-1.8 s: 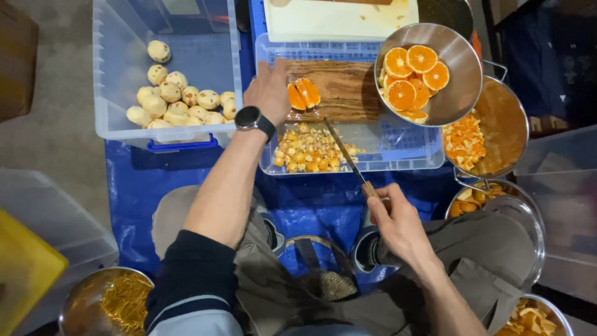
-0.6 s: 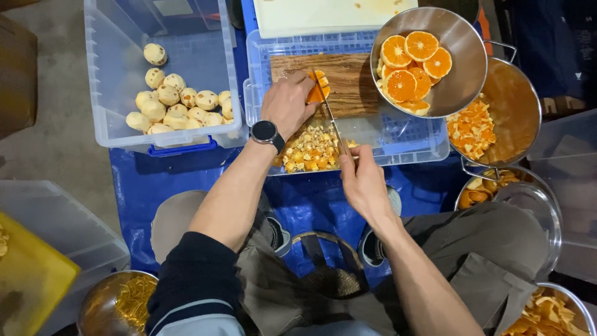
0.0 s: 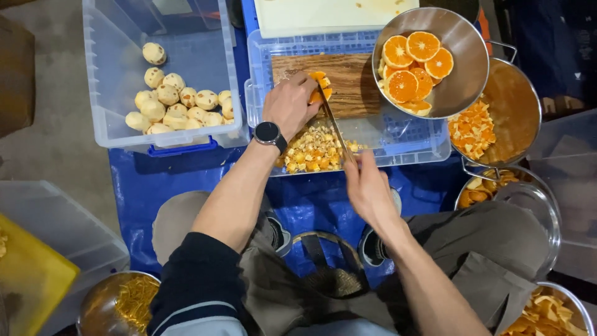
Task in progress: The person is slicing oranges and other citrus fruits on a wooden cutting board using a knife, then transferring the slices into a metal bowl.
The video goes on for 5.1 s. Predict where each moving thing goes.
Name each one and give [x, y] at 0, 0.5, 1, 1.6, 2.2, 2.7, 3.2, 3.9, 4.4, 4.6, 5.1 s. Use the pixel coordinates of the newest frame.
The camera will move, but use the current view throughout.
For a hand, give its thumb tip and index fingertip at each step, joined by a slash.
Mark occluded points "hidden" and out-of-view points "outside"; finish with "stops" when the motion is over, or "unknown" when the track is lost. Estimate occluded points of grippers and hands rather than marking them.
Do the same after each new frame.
knife with wooden handle: [339, 133] [339, 127] [335, 129] [334, 134] [331, 115] [382, 134] [392, 138] [384, 155] [357, 130] [353, 127] [349, 134]
peeled orange slice: [317, 88] [318, 88] [320, 85] [321, 84] [321, 85] [328, 89] [348, 89] stops
orange slice with pale rind: hidden hidden hidden hidden hidden hidden hidden [440, 44] [333, 72] [328, 93] [319, 91]
left hand: [316, 100]/[312, 92] [315, 104]/[314, 84] [312, 101]/[308, 88] [313, 101]/[307, 87] [312, 105]/[304, 82] [328, 119]/[318, 61] [338, 101]/[341, 55] [427, 39]/[431, 35] [328, 81]/[333, 66] [323, 94]/[328, 91] [319, 107]/[316, 95]
right hand: [341, 164]/[346, 163] [348, 157]/[350, 157] [343, 159]/[346, 159] [334, 158]/[338, 158] [335, 146]/[338, 146] [395, 168]/[398, 167] [405, 171]/[404, 170] [396, 178]/[394, 172] [373, 159]/[368, 161] [370, 159]/[364, 163] [360, 166]/[361, 165]

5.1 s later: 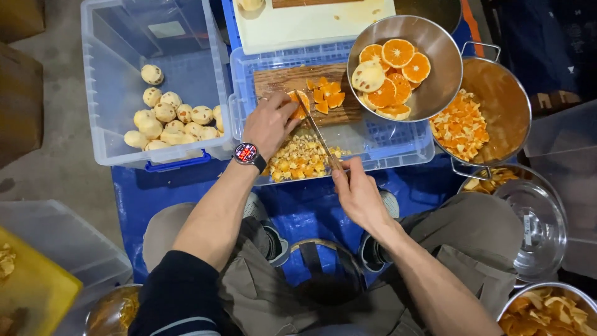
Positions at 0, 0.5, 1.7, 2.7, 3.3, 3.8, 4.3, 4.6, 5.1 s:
knife with wooden handle: [323, 143] [308, 119] [296, 118] [346, 174] [323, 133] [313, 142] [303, 118] [317, 151] [316, 141]
left hand: [298, 119]/[295, 108] [299, 115]/[293, 109] [293, 116]/[285, 111] [286, 123]/[298, 106] [297, 129]/[289, 99] [296, 118]/[289, 107] [298, 113]/[288, 110] [298, 116]/[289, 109] [297, 128]/[287, 106]
right hand: [334, 173]/[337, 172] [316, 141]/[320, 141] [304, 143]/[313, 142] [360, 205]/[362, 206] [329, 163]/[336, 160] [320, 174]/[326, 171] [311, 145]/[317, 145] [323, 181]/[327, 181] [324, 175]/[330, 172]

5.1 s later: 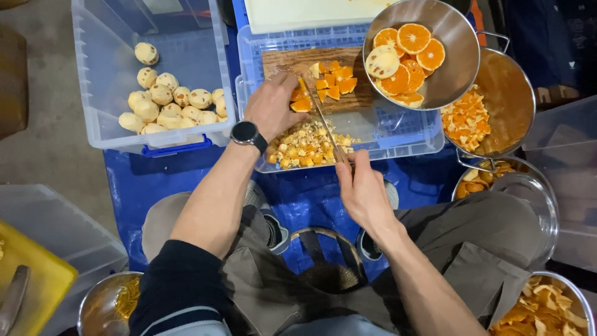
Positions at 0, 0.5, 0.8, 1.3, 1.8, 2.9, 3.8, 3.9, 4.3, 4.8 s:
knife with wooden handle: [327, 129] [323, 137] [306, 107] [325, 143] [351, 138] [372, 135] [357, 132] [356, 130] [350, 136] [356, 128]
peeled orange slice: [338, 79] [338, 79] [338, 79] [338, 79] [338, 79] [338, 79] [348, 74] [346, 74] [337, 77] [338, 65]
orange slice with pale rind: [302, 96] [303, 93] [301, 94] [302, 93] [311, 96] [313, 86] [344, 72] [342, 71] [335, 75] [335, 64]
left hand: [304, 115]/[294, 91] [298, 106]/[295, 94] [296, 105]/[292, 93] [297, 107]/[293, 93] [306, 113]/[301, 95] [313, 90]/[304, 81] [359, 67]/[345, 61] [351, 69]/[345, 62] [341, 69]/[342, 63] [345, 62]/[346, 50]
right hand: [335, 165]/[341, 162] [330, 166]/[335, 166] [316, 135]/[322, 133] [332, 169]/[337, 167] [359, 165]/[363, 161] [373, 162]/[379, 157] [365, 157]/[359, 146] [362, 157]/[358, 147] [358, 157]/[348, 151] [365, 152]/[354, 143]

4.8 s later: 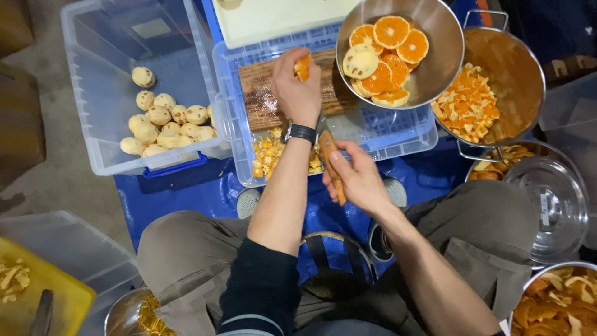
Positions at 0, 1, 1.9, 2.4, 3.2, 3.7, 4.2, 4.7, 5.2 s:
knife with wooden handle: [324, 131] [527, 119] [431, 94] [319, 145] [310, 129] [298, 132] [272, 108] [299, 143] [266, 118]
orange end slice with spotted rind: [360, 62] [360, 62] [343, 71] [262, 95] [268, 100] [268, 99] [266, 100] [268, 99] [271, 99]
left hand: [310, 65]/[309, 53] [524, 50]/[518, 46] [345, 66]/[349, 57] [259, 85]/[251, 76] [270, 102]/[250, 96] [271, 99]/[256, 94] [270, 99]/[254, 93] [264, 98]/[258, 93] [259, 100]/[257, 97]
right hand: [334, 154]/[326, 146] [527, 148]/[513, 145] [439, 138]/[437, 126] [345, 176]/[341, 170] [330, 158]/[328, 157] [318, 161]/[320, 162] [292, 135]/[299, 140] [317, 178]/[324, 181] [285, 146]/[296, 148]

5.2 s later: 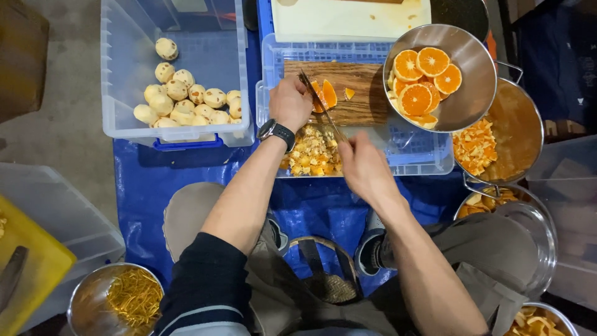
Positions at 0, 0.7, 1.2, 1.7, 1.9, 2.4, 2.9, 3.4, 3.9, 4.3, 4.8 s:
knife with wooden handle: [326, 114] [378, 172] [372, 154] [361, 128] [354, 135] [344, 108] [358, 150] [350, 138] [336, 111] [350, 148] [388, 131]
orange end slice with spotted rind: [322, 96] [322, 96] [325, 100] [332, 99] [332, 98] [332, 98] [333, 98] [337, 95] [335, 94] [335, 95] [340, 96]
left hand: [308, 95]/[304, 92] [299, 95]/[306, 82] [311, 112]/[321, 86] [330, 118]/[327, 87] [326, 117]/[327, 89] [327, 114]/[328, 95] [329, 117]/[326, 93] [326, 112]/[323, 96] [324, 110]/[318, 98] [329, 107]/[318, 98] [325, 109]/[320, 91]
right hand: [343, 145]/[347, 149] [396, 206]/[394, 211] [386, 188]/[383, 193] [369, 161]/[369, 163] [361, 166]/[361, 168] [350, 135]/[353, 140] [366, 182]/[365, 186] [358, 166]/[359, 171] [342, 138]/[345, 144] [355, 172]/[356, 173] [396, 166]/[398, 166]

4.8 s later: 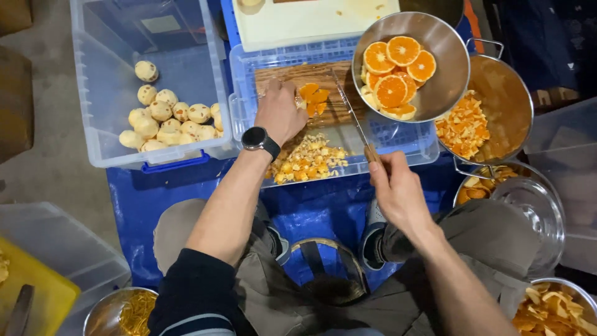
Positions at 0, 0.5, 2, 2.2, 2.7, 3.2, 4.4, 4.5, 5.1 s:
knife with wooden handle: [360, 131] [362, 146] [376, 158] [354, 148] [334, 139] [327, 143] [331, 147] [319, 142] [310, 135]
orange end slice with spotted rind: [312, 99] [316, 99] hidden [329, 92] stops
round orange slice: [403, 50] [403, 50] [411, 34] [376, 24] [289, 103] stops
left hand: [300, 113]/[292, 96] [305, 112]/[304, 82] [404, 32]/[403, 22] [370, 17]/[372, 13] [283, 97]/[283, 97] [288, 117]/[291, 100] [292, 116]/[287, 107] stops
right hand: [371, 165]/[375, 165] [375, 175]/[375, 173] [385, 179]/[385, 178] [368, 176]/[369, 176] [351, 170]/[350, 174] [342, 167]/[343, 169] [346, 178]/[351, 178] [332, 169]/[338, 168] [324, 157]/[332, 164]

